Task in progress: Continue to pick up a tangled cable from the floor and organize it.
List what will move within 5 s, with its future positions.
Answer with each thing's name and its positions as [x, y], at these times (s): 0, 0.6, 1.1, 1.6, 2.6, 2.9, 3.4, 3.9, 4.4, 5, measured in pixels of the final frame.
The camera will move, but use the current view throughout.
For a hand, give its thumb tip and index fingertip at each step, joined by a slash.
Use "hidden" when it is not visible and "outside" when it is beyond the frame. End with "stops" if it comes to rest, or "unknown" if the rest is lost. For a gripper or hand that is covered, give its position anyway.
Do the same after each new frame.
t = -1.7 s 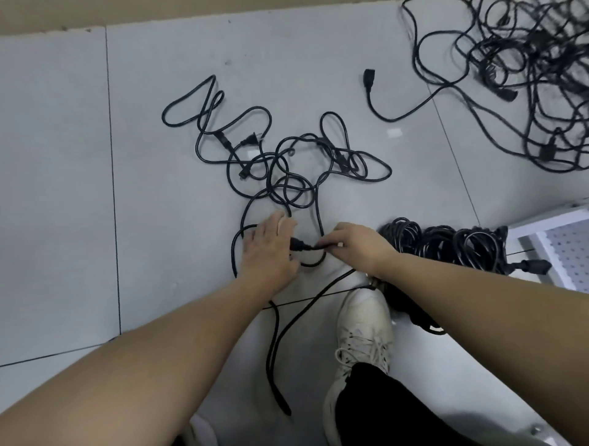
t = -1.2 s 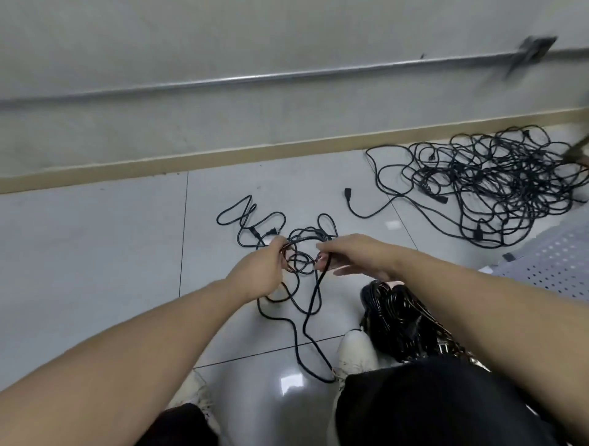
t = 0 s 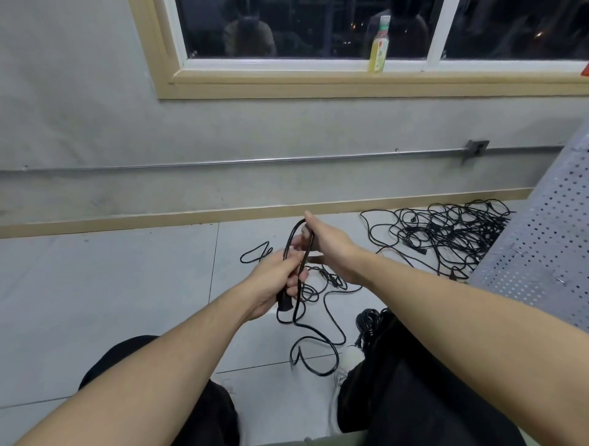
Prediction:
black power cable: [299, 299] [262, 270] [308, 267] [298, 258] [295, 220] [289, 243] [274, 256] [277, 289] [303, 286] [301, 260]
left hand: [300, 252]/[308, 252] [219, 231]/[220, 232] [297, 240]/[286, 236] [303, 266]/[293, 277] [279, 242]/[283, 256] [297, 252]/[294, 272] [228, 210]/[246, 226] [258, 232]/[267, 230] [294, 254]/[308, 246] [306, 233]/[301, 259]
right hand: [302, 212]/[303, 237] [314, 277]/[319, 287] [301, 232]/[297, 244] [301, 229]/[301, 235] [293, 232]/[288, 236] [301, 223]/[289, 232] [308, 270]/[305, 279] [304, 277]/[308, 285] [294, 252]/[301, 248] [320, 205]/[324, 218]

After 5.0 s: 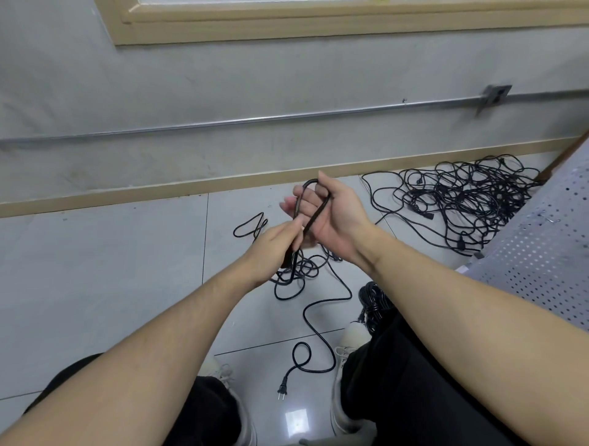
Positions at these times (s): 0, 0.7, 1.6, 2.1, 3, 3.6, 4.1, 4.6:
black power cable: [296, 248] [300, 262] [258, 244] [289, 249] [295, 199] [287, 191] [307, 220] [300, 212]
left hand: [301, 214]/[296, 247] [318, 230]/[318, 239] [234, 182]/[244, 184] [282, 205]/[290, 203] [289, 204]/[300, 200] [284, 203]/[279, 199] [310, 225]/[303, 228] [305, 212]/[299, 233]
right hand: [317, 177]/[323, 195] [339, 172]/[314, 189] [293, 254]/[319, 258] [327, 203]/[325, 214] [324, 195]/[345, 218] [338, 180]/[353, 203] [342, 180]/[331, 193] [335, 190]/[321, 192]

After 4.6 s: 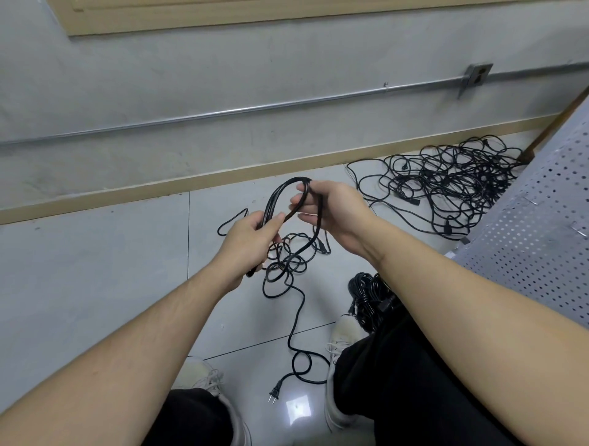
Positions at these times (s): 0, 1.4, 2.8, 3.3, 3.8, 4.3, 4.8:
black power cable: [276, 211] [310, 228] [230, 188] [280, 196] [262, 206] [291, 224] [296, 218]
left hand: [281, 211]/[277, 233] [318, 234]/[326, 241] [236, 196]/[239, 202] [284, 198]/[280, 227] [268, 212]/[268, 230] [298, 237]/[275, 259] [307, 228]/[305, 238]
right hand: [312, 185]/[297, 189] [331, 161]/[330, 179] [275, 226]/[276, 235] [287, 197]/[319, 207] [306, 183]/[313, 202] [310, 170]/[316, 182] [321, 161]/[325, 182]

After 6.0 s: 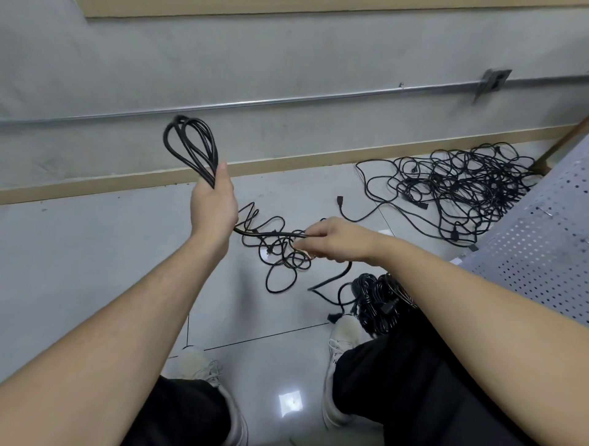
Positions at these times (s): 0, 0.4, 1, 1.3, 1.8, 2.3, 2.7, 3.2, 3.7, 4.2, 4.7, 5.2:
black power cable: [204, 167] [263, 190] [285, 214] [295, 218] [305, 231] [310, 216] [241, 180] [275, 208] [280, 214] [272, 208] [319, 260] [321, 271]
left hand: [219, 161]/[233, 182] [277, 186]/[277, 217] [300, 221]/[296, 237] [314, 223]/[296, 252] [322, 234]/[312, 257] [333, 220]/[317, 252] [248, 161]/[254, 190] [287, 219]/[274, 237] [293, 221]/[282, 237] [284, 209]/[281, 232] [321, 293]/[292, 280] [321, 300]/[288, 273]
right hand: [292, 244]/[317, 252] [305, 200]/[311, 217] [299, 199]/[301, 203] [305, 191]/[319, 200] [319, 186]/[336, 180] [356, 157]/[326, 176] [274, 236]/[285, 259] [288, 249]/[301, 245] [321, 219]/[334, 227] [330, 186]/[332, 191] [322, 196]/[337, 211] [331, 194]/[344, 207]

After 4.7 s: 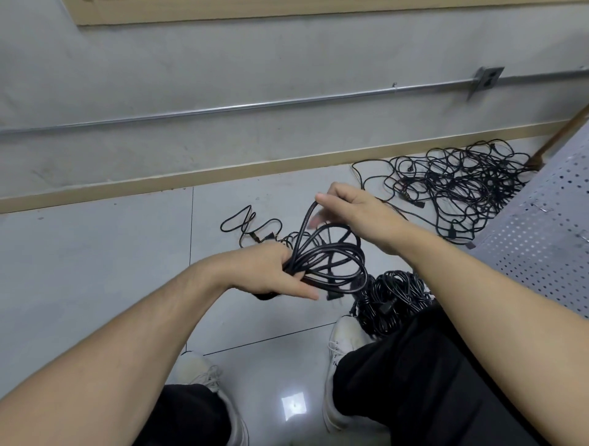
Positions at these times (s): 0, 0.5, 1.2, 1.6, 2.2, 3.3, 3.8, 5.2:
black power cable: [313, 262] [315, 273] [284, 196] [280, 232] [323, 235] [317, 248] [315, 242] [283, 230]
left hand: [316, 295]/[286, 282] [316, 302]/[282, 276] [285, 197]/[275, 199] [278, 213]/[265, 231] [315, 221]/[285, 244] [309, 219]/[284, 258] [298, 218]/[280, 245] [272, 220]/[301, 214]
right hand: [314, 197]/[331, 213] [324, 196]/[337, 208] [294, 233]/[308, 257] [290, 233]/[296, 234] [314, 220]/[323, 226] [311, 223]/[318, 214] [297, 214]/[304, 221] [307, 179]/[318, 197]

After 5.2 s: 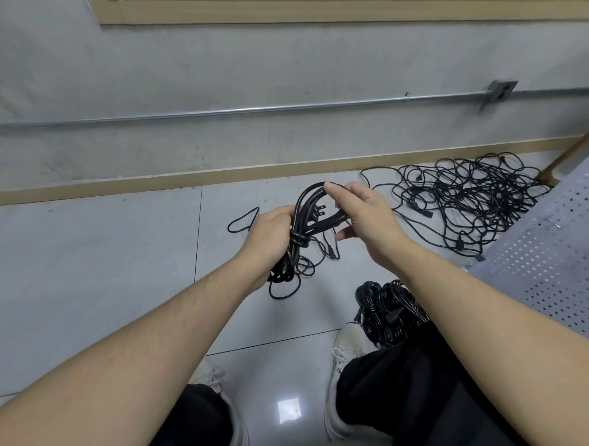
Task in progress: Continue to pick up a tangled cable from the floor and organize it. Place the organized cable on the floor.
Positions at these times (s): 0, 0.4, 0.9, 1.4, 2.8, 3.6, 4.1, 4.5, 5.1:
black power cable: [299, 235] [302, 231] [302, 244] [295, 235] [346, 223] [410, 276] [413, 301] [407, 293] [381, 292]
left hand: [287, 224]/[317, 219] [294, 216]/[318, 216] [316, 210]/[320, 228] [297, 199]/[304, 217] [347, 224]/[337, 216] [411, 262]/[407, 271] [412, 288]/[404, 292] [400, 276]/[393, 274] [297, 265]/[295, 263]
right hand: [325, 185]/[335, 203] [325, 180]/[326, 195] [321, 196]/[333, 194] [296, 226]/[296, 212] [352, 185]/[365, 198] [423, 267]/[419, 268] [422, 299]/[425, 294] [421, 283]/[432, 284] [330, 268]/[332, 264]

